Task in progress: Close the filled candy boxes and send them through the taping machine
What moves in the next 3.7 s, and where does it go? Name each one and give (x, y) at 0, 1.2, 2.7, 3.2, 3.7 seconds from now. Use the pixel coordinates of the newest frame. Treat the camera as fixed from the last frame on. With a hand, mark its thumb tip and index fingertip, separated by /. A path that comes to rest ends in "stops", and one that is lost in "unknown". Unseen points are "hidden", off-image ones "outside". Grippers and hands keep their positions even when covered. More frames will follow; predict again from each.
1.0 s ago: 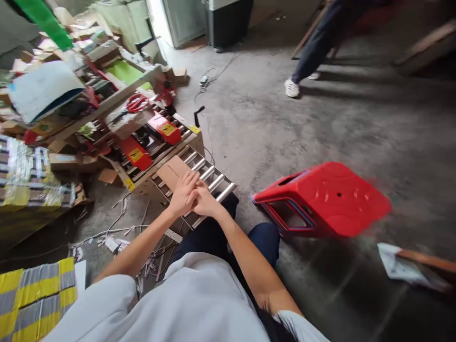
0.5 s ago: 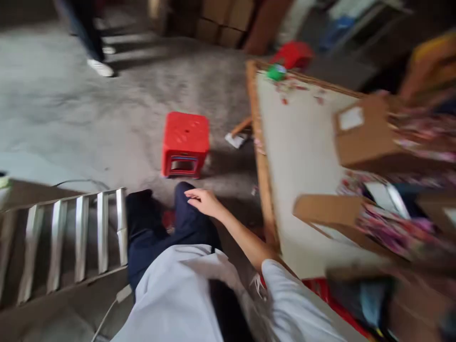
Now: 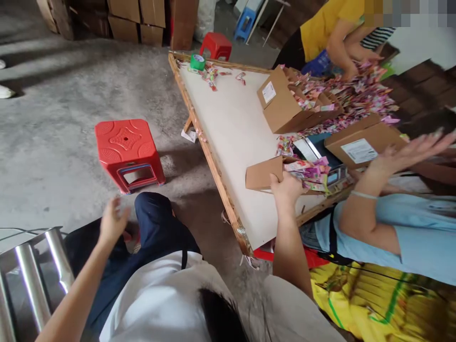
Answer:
small brown cardboard candy box: (274, 175) outside outside outside outside
right hand: (274, 174)/(279, 177) outside outside outside outside

